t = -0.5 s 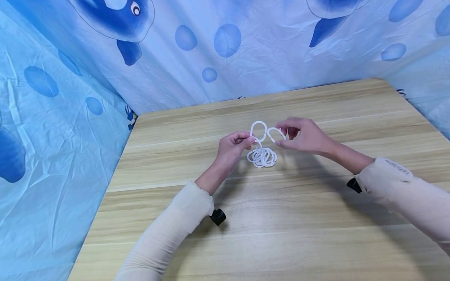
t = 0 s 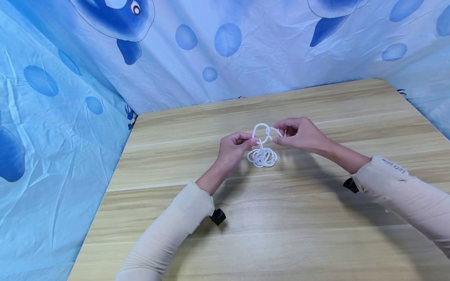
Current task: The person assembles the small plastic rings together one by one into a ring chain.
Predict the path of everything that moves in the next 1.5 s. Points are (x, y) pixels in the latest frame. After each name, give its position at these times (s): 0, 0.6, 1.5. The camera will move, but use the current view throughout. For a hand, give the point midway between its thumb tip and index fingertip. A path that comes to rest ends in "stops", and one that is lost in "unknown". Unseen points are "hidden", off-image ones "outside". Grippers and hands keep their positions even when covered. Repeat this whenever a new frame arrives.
white plastic ring: (275, 135) (270, 137) (262, 140)

